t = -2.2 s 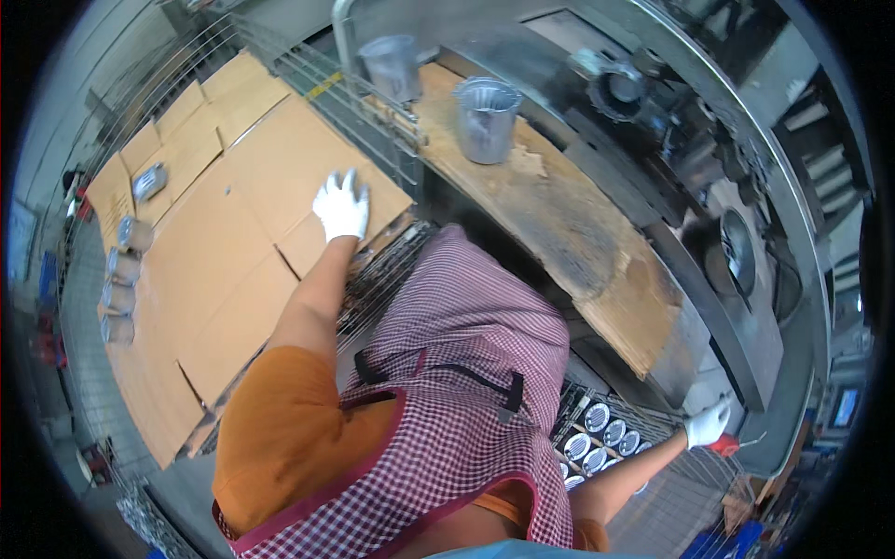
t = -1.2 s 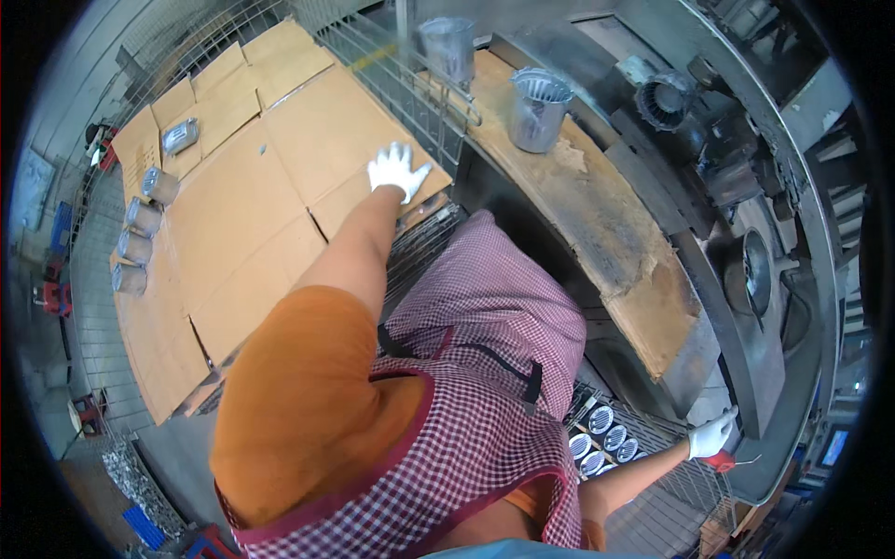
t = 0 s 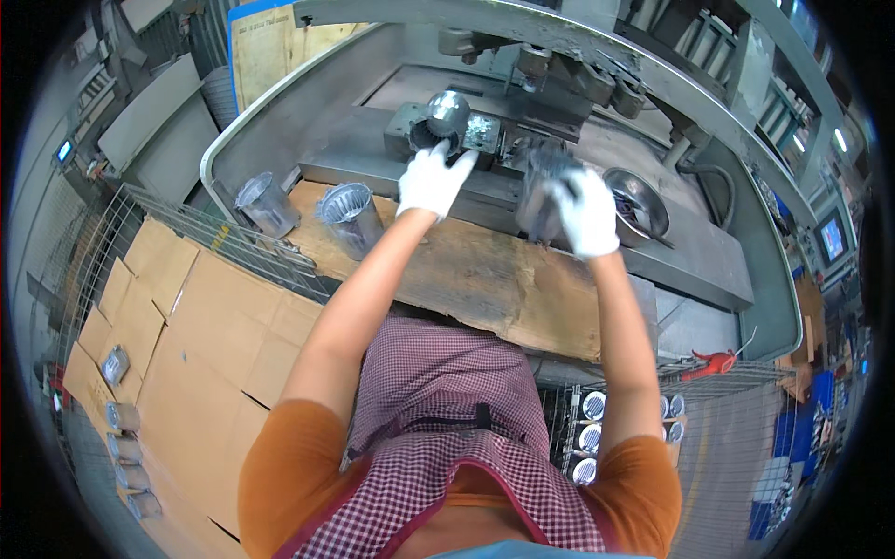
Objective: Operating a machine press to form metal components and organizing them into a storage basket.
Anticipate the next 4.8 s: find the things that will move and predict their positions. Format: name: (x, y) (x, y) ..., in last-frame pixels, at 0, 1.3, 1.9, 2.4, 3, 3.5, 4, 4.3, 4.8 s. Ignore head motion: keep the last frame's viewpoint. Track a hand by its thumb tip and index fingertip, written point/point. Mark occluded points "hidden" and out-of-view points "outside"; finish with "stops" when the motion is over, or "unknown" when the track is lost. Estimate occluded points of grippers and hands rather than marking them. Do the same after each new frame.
ribbed metal cup housing: (545, 193) (508, 268) (508, 268) (508, 268) (508, 268) (508, 268) (534, 250) (560, 275) (545, 279)
ribbed metal cup housing: (441, 123) (520, 131) (524, 146) stops
ribbed metal cup housing: (351, 219) (351, 219) (376, 176) (418, 115) (407, 122) (406, 121) (416, 125) stops
red air blow gun: (715, 365) (715, 365) (715, 365) (715, 365) (715, 365) (715, 365) (721, 357) (611, 352) (568, 341)
left hand: (469, 157)/(442, 147) (401, 138)/(386, 140) (358, 146)/(370, 149) (443, 133)/(421, 122) (444, 139)/(419, 136) (443, 138)/(414, 132) (539, 277)/(536, 227) (557, 296)/(578, 270) (539, 297)/(553, 274)
right hand: (549, 184)/(559, 183) (505, 170)/(524, 173) (628, 238)/(639, 242) (685, 310)/(689, 318) (691, 313)/(696, 314) (698, 322)/(711, 322) (703, 344)/(711, 342) (587, 355)/(592, 344) (553, 347)/(564, 338)

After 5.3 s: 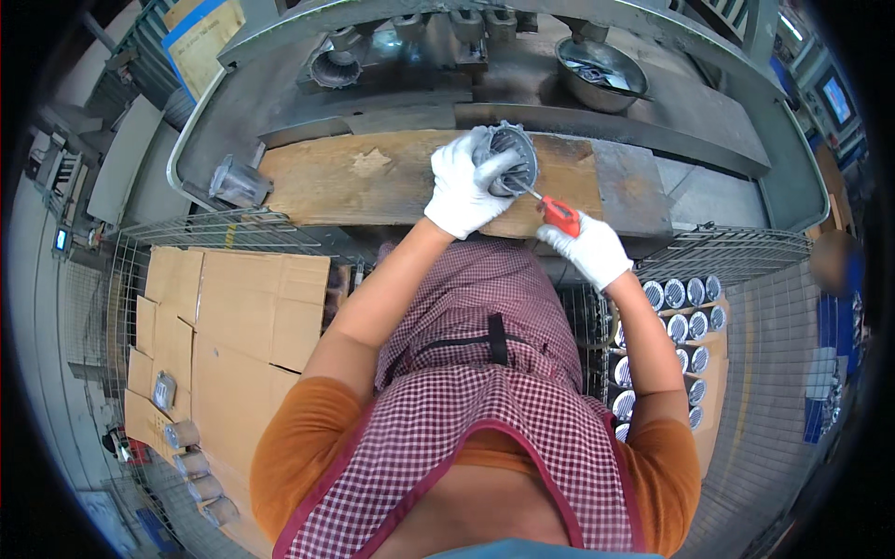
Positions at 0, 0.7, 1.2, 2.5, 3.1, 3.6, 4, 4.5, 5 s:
ribbed metal cup housing: (503, 161) (443, 155) (443, 155) (443, 155) (443, 155) (471, 174) (561, 245) (675, 331) (726, 352)
red air blow gun: (558, 215) (756, 186) (744, 232) stops
left hand: (510, 188)/(512, 153) (421, 163)/(386, 132) (399, 154)/(381, 143) (401, 157)/(391, 154) (391, 147)/(376, 136) (488, 219)/(463, 185) (555, 305)/(556, 253) (657, 272)/(668, 217) (691, 227)/(663, 197)
right hand: (541, 231)/(557, 224) (731, 178)/(738, 182) (707, 197)/(714, 201) outside (621, 35)/(630, 41) (640, 145)/(667, 124) (622, 244)/(608, 220) (693, 349)/(681, 336) (724, 341)/(741, 357)

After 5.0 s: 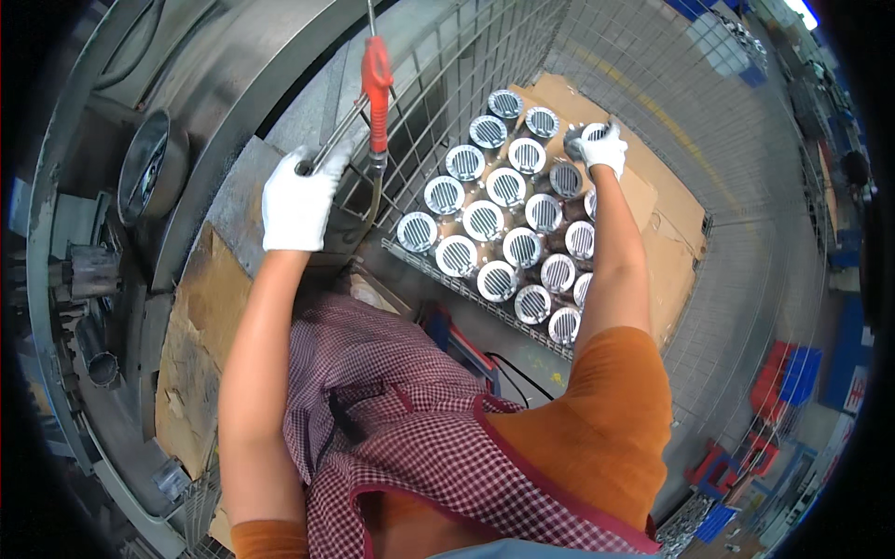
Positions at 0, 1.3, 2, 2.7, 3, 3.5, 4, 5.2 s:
ribbed metal cup housing: (173, 481) (173, 481) (174, 437) (161, 422) stops
ribbed metal cup housing: outside outside outside outside outside outside outside (317, 552)
left hand: (348, 150)/(306, 155) (205, 305)/(202, 298) (163, 425)/(153, 418) (257, 554)/outside outside outside outside outside
right hand: (575, 135)/(613, 125) (329, 99)/(348, 83) (327, 67)/(318, 54) (312, 148)/(323, 132) (288, 213)/(292, 196) (272, 231)/(270, 209) (261, 220)/(258, 193) (397, 108)/(419, 81)

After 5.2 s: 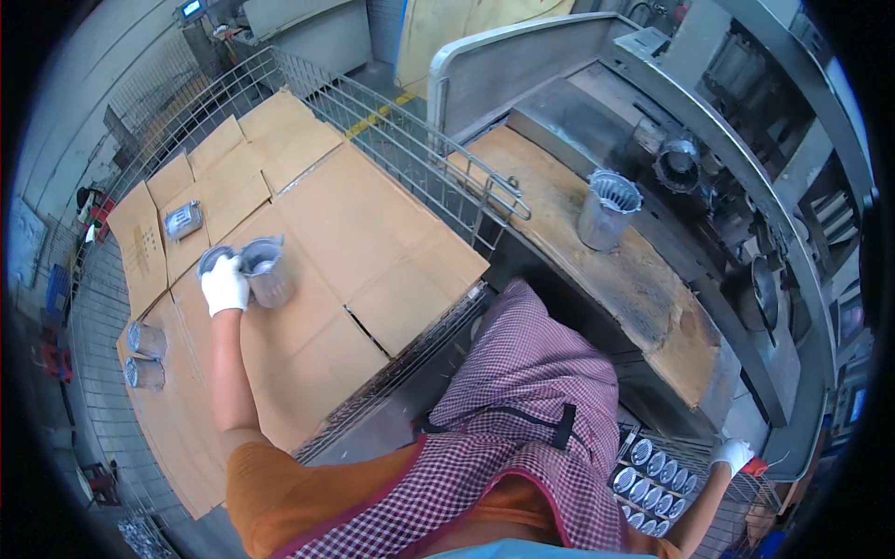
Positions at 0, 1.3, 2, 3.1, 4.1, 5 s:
ribbed metal cup housing: (266, 271) (526, 145) stops
ribbed metal cup housing: (217, 267) (481, 118) (472, 126) stops
left hand: (237, 270)/(239, 266) (527, 130)/(526, 109) (637, 267)/(642, 235) (646, 280)/(649, 244) (656, 282)/(665, 246) (643, 284)/(638, 266)
right hand: (723, 440)/(732, 448) (739, 409)/(733, 414) (751, 398)/(737, 409) (748, 408)/(739, 421) (752, 405)/(752, 412) (750, 410)/(741, 424)

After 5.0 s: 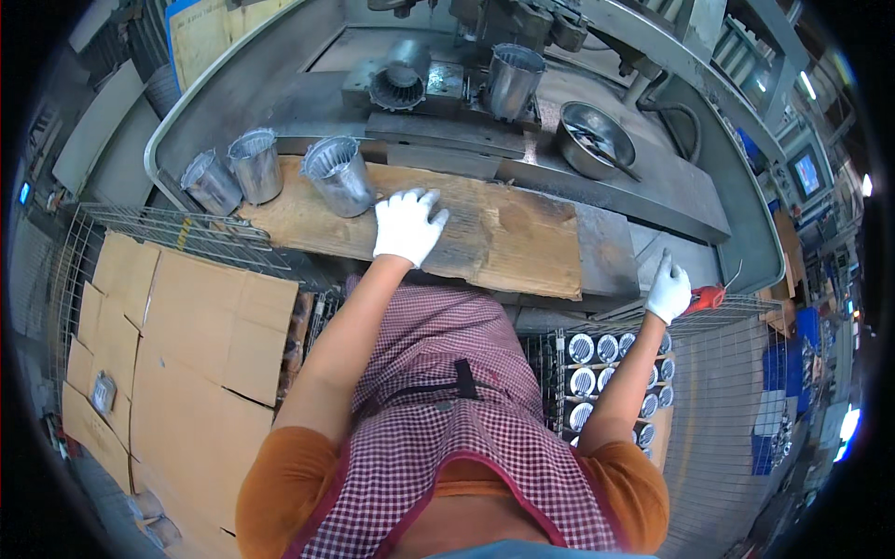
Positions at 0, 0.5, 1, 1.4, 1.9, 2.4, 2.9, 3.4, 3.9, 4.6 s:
ribbed metal cup housing: (512, 81) (508, 82) (464, 169) (469, 211) stops
ribbed metal cup housing: (401, 77) (401, 77) (352, 73) (394, 66) (462, 58) (457, 66) (465, 72) stops
ribbed metal cup housing: (338, 175) (338, 175) (338, 175) (338, 175) (338, 175) (338, 175) (338, 175) (344, 174) (326, 138) (350, 76)
left hand: (445, 212)/(433, 197) (444, 214)/(434, 197) (391, 74)/(371, 80) (395, 75)/(378, 75) (459, 79)/(451, 66) (384, 98)/(375, 92) (347, 126)/(340, 122) (377, 152)/(356, 163) (302, 117)/(314, 117) (387, 92)/(355, 86)
right hand: (666, 254)/(667, 272) (513, 88)/(525, 84) (463, 168)/(470, 165) (482, 169)/(498, 151) (453, 108)/(476, 109) (448, 118)/(493, 69) (454, 116)/(492, 84) (491, 123)/(520, 115) (684, 260)/(697, 255) (683, 264)/(689, 262)

